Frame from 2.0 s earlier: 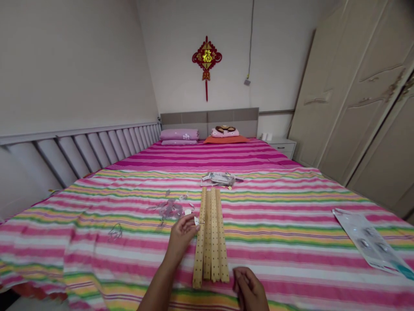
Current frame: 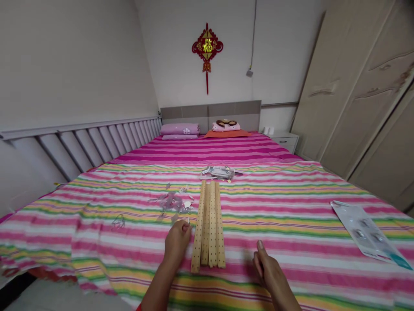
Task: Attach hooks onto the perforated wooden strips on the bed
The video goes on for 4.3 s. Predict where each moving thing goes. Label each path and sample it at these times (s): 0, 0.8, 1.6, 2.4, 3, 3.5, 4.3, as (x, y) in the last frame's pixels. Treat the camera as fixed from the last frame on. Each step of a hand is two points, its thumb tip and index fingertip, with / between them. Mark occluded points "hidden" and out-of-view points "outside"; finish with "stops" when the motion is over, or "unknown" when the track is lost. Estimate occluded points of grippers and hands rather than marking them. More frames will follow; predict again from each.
small white hook with metal prong: (188, 222) hidden (224, 253) stops
left hand: (190, 225)/(189, 231) (188, 216)/(189, 221) (223, 246)/(221, 249) (218, 248)/(219, 251) (215, 252)/(220, 253) (216, 254)/(220, 247) (220, 260)/(224, 247)
right hand: (258, 241)/(262, 273) (240, 247)/(247, 275) (227, 247)/(226, 248) (225, 248)/(228, 253) (223, 244)/(227, 250) (224, 244)/(228, 254) (228, 264)/(221, 250)

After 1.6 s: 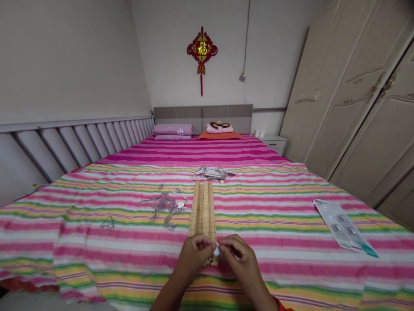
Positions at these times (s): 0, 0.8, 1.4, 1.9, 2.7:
left hand: (216, 244)/(214, 248) (211, 247)/(212, 250) (208, 252)/(213, 252) (209, 253)/(213, 246) (213, 259)/(217, 246)
right hand: (220, 245)/(219, 246) (218, 246)/(220, 252) (216, 243)/(220, 249) (217, 243)/(220, 252) (220, 262)/(214, 249)

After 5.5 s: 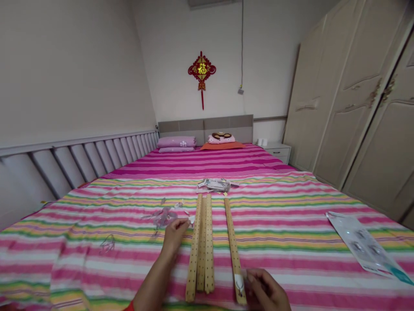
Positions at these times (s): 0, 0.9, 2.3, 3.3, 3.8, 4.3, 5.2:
small white hook with metal prong: (191, 220) (235, 249) (235, 258) stops
left hand: (190, 220)/(190, 222) (234, 247)/(233, 249) (231, 258)/(230, 254) (239, 254)/(240, 256) (221, 247)/(227, 240) (185, 222)/(184, 218) (189, 217)/(188, 213)
right hand: (245, 272)/(242, 274) (239, 247)/(240, 254) (239, 253)/(245, 263) (242, 261)/(236, 253) (244, 260)/(241, 252) (243, 261)/(241, 262) (244, 258)/(242, 261)

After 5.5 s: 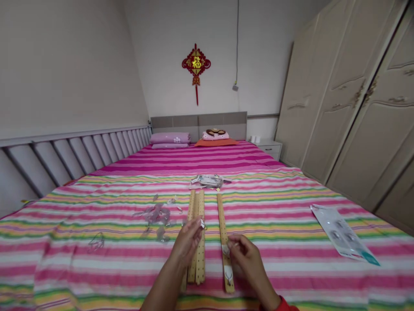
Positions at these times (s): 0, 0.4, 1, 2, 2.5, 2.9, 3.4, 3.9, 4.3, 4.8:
small white hook with metal prong: (202, 224) (224, 233) (226, 233) (226, 236) (226, 235) (227, 230) (227, 229) (224, 233) stops
left hand: (201, 220)/(201, 218) (227, 225)/(225, 226) (227, 228)/(225, 226) (227, 232)/(227, 230) (229, 226)/(228, 236) (228, 224)/(227, 233) (229, 225)/(227, 223) (225, 229)/(222, 229) stops
right hand: (228, 242)/(229, 240) (226, 234)/(227, 234) (229, 229)/(229, 232) (229, 230)/(231, 229) (228, 235)/(228, 235) (229, 234)/(232, 237) (227, 229)/(230, 233) (226, 230)/(229, 237) stops

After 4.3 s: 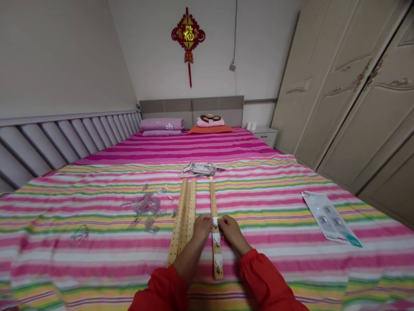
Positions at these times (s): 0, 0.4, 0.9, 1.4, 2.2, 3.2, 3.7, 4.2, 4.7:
small white hook with metal prong: hidden hidden hidden hidden hidden (209, 214) (218, 209) (213, 204) (214, 209)
left hand: (213, 219)/(212, 219) (213, 220)/(213, 219) (214, 221)/(211, 220) (202, 211)/(202, 212) unknown
right hand: (218, 218)/(220, 225) (217, 220)/(221, 227) (216, 219)/(221, 227) (221, 218)/(224, 229) (222, 218)/(223, 228) (207, 220)/(212, 216) (219, 210)/(220, 213) (215, 204)/(218, 205) (215, 206)/(218, 210)

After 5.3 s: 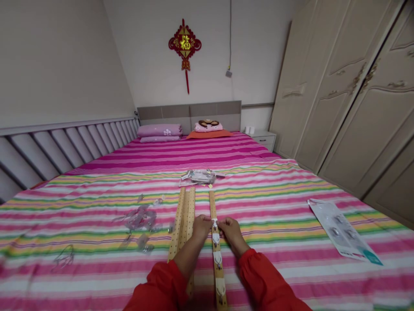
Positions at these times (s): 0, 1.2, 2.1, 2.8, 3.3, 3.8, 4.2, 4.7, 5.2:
small white hook with metal prong: hidden hidden (163, 196) (183, 215) (199, 235) (205, 235) (211, 230) (213, 210) (213, 212)
left hand: (214, 221)/(211, 220) (172, 204)/(175, 202) (163, 197)/(163, 197) (182, 217)/(181, 215) (197, 234)/(198, 236) (201, 227)/(208, 236) (211, 225)/(208, 227) (214, 207)/(211, 207) (215, 210)/(211, 209)
right hand: (215, 220)/(221, 225) (221, 220)/(221, 228) (222, 219)/(221, 228) (222, 219)/(224, 227) (204, 241)/(199, 237) (208, 234)/(205, 237) (213, 225)/(213, 228) (214, 208)/(214, 207) (214, 209)/(213, 210)

